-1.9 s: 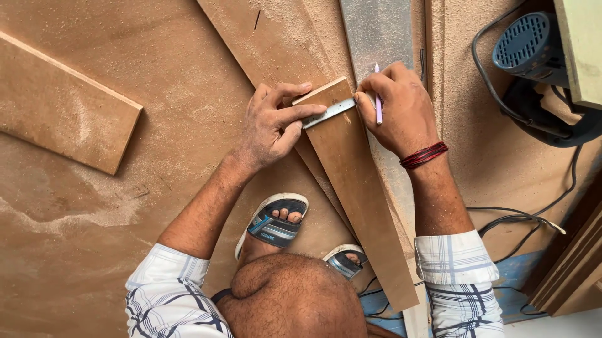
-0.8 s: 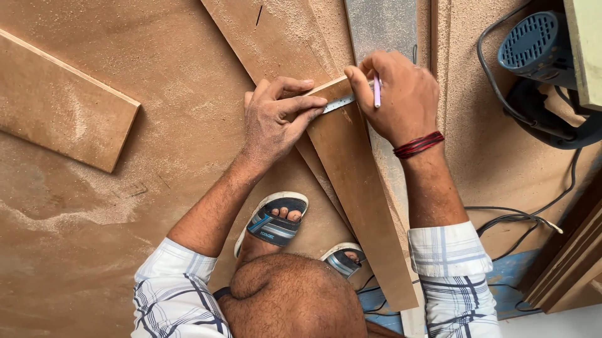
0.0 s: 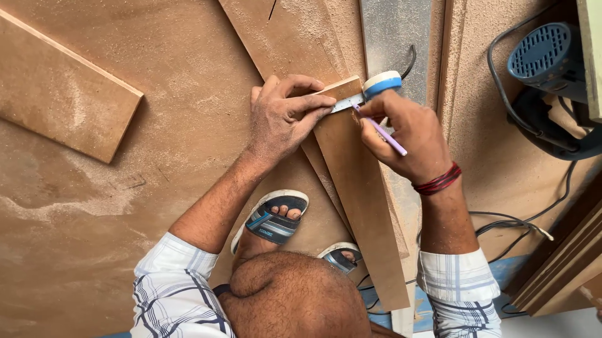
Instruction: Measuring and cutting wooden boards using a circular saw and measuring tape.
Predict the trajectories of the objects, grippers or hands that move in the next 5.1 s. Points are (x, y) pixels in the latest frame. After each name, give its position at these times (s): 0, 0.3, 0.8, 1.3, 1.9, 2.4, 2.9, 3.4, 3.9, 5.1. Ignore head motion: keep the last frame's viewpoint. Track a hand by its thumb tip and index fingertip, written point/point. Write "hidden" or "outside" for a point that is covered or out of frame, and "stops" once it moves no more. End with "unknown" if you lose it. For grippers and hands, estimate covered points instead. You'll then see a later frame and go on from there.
smooth brown wooden board: (360, 192) (358, 192) (358, 191) (357, 190) (358, 192) (361, 202) (366, 219) (369, 227) (370, 249) (371, 232)
blue and white tape measure: (382, 84) (380, 82) (381, 81) (381, 79) (381, 77) (385, 86) (387, 98) hidden hidden hidden
light purple pen: (380, 131) (381, 120) (384, 120) (383, 118) (394, 114) (404, 78) (400, 86) (422, 211) hidden (321, 289)
left hand: (326, 111)/(332, 103) (327, 111)/(331, 102) (328, 111)/(331, 102) (328, 111)/(331, 102) (328, 110)/(331, 102) (329, 111)/(331, 104) (329, 118)/(329, 111) (322, 121)/(329, 116) (322, 159)/(326, 129) (330, 152)/(325, 146)
right hand: (364, 120)/(366, 110) (366, 112)/(368, 106) (365, 110)/(369, 105) (365, 108)/(369, 103) (374, 105)/(373, 106) (368, 89)/(384, 73) (373, 96)/(386, 85) (403, 216)/(410, 213) (338, 326)/(341, 326) (399, 291)/(400, 284)

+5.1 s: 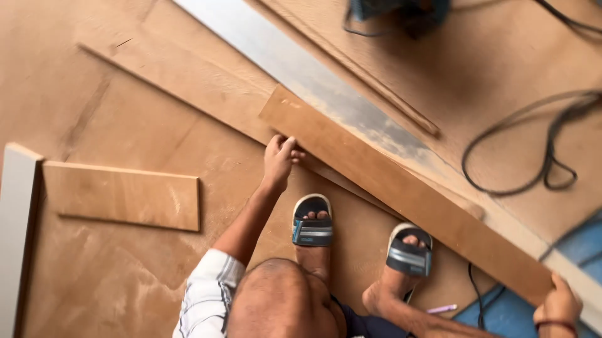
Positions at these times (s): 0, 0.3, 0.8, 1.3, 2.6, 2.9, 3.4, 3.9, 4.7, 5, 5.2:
smooth brown wooden board: (406, 196) (390, 152) (327, 89) (303, 55) (276, 21) (278, 26) (258, 25) stops
thin wooden strip with a white face: (325, 47) (325, 47) (325, 47) (325, 47) (325, 47) (325, 47) (325, 47) (323, 33) (372, 65) (576, 78) (581, 87)
left hand: (289, 136)/(292, 138) (268, 77)/(268, 79) (255, 47)/(225, 38) (257, 45)/(231, 38) (248, 47)/(222, 37) (247, 49)/(221, 38) (250, 49)/(222, 40) (250, 49)/(223, 40) (253, 57)/(228, 43) (267, 92)/(255, 74) (268, 92)/(259, 76)
right hand: (554, 275)/(554, 269) (541, 244)/(537, 232) (478, 191)/(476, 181) (458, 174)/(461, 165) (398, 147)/(402, 126) (403, 147)/(405, 127) (410, 132)/(417, 112) (438, 136)/(446, 132) (432, 223)/(434, 219) (504, 243)/(516, 242) (528, 252)/(539, 252)

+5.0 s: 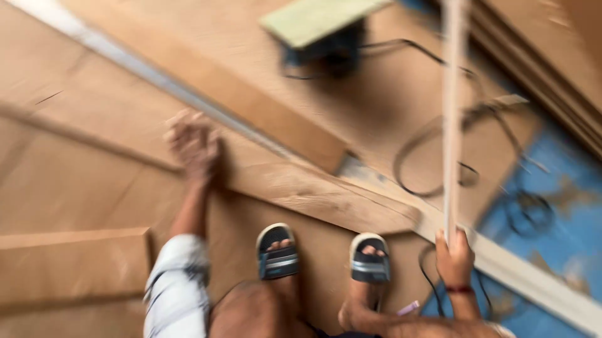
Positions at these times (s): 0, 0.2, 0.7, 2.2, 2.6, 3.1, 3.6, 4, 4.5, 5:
long dusty plywood plank with nails: (188, 150) (188, 150) (188, 150) (188, 150) (188, 150) (188, 150) (188, 150) (188, 150) (196, 156) (219, 191)
thin wooden strip with a white face: (453, 99) (465, 106) (439, 79) (383, 5) outside outside stops
left hand: (216, 133)/(202, 117) (217, 133)/(206, 119) (221, 138)/(203, 116) (219, 131)/(202, 119) (221, 132)/(205, 118) (219, 135)/(204, 119) (249, 99)/(206, 100) (398, 48)/(351, 38) (303, 85)/(260, 78) (131, 164)/(153, 147)
right hand: (439, 233)/(447, 230) (458, 237)/(465, 235) (475, 166)/(487, 156) (452, 112)/(463, 100) (444, 32)/(458, 11) (393, 222)/(398, 199) (408, 224)/(420, 206) (406, 228)/(409, 220) (405, 239)/(409, 227) (412, 238)/(427, 231)

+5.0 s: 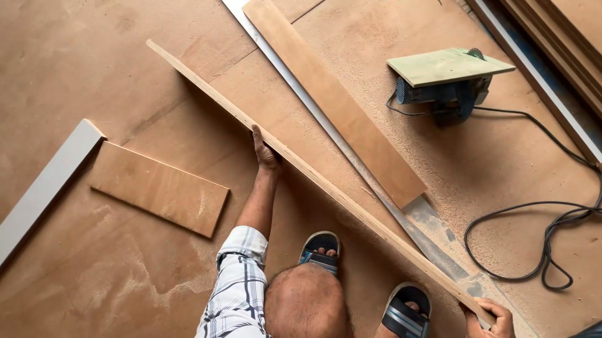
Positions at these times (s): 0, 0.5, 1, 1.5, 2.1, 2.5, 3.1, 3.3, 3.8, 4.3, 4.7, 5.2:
long dusty plywood plank with nails: (306, 171) (310, 169) (324, 138) (317, 128) (295, 117) (292, 117) (291, 118) (291, 118) (290, 120) (290, 119) (295, 133) (301, 132)
left hand: (253, 127)/(269, 124) (265, 126)/(271, 128) (292, 89)/(289, 87) (300, 80)/(295, 78) (295, 84)/(284, 79) (304, 79)/(290, 75) (306, 81)/(291, 76) (307, 81)/(291, 77) (307, 83)/(289, 78) (307, 82)/(291, 78) (289, 95)/(272, 90) (294, 82)/(279, 77)
right hand: (465, 305)/(485, 305) (467, 285)/(473, 283) (474, 252)/(475, 255) (470, 230)/(471, 233) (463, 217)/(466, 216) (443, 215)/(449, 208) (444, 213)/(449, 208) (444, 216)/(449, 211) (447, 215)/(451, 211) (446, 215)/(449, 210) (445, 216)/(447, 207) (426, 235)/(429, 224)

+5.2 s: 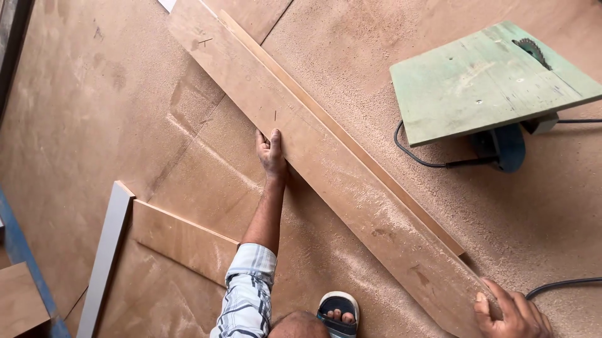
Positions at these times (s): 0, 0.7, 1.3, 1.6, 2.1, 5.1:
long dusty plywood plank with nails: (315, 155) (310, 156) (309, 157) (307, 158) (308, 158) (304, 129)
left hand: (275, 131)/(262, 121) (272, 133)/(260, 122) (272, 133)/(260, 122) (272, 134)/(260, 122) (274, 133)/(262, 123) (290, 83)/(257, 60)
right hand: (479, 301)/(486, 281) (475, 306)/(482, 285) (474, 308)/(483, 290) (474, 309)/(483, 290) (476, 307)/(486, 290) (387, 120)/(388, 121)

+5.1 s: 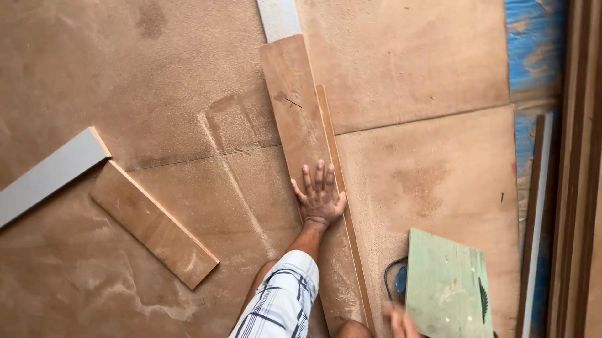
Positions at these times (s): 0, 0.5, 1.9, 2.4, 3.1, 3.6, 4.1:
long dusty plywood plank with nails: (322, 207) (322, 207) (315, 176) (315, 180) (313, 180) (314, 180) (318, 179)
left hand: (341, 194)/(328, 164) (340, 191)/(327, 160) (326, 115)/(294, 81) (315, 108)/(268, 102) (298, 104)/(286, 109) (299, 105)/(287, 109) (307, 105)/(282, 104)
right hand: (395, 291)/(392, 283) (406, 124)/(437, 110) (411, 118)/(439, 109) stops

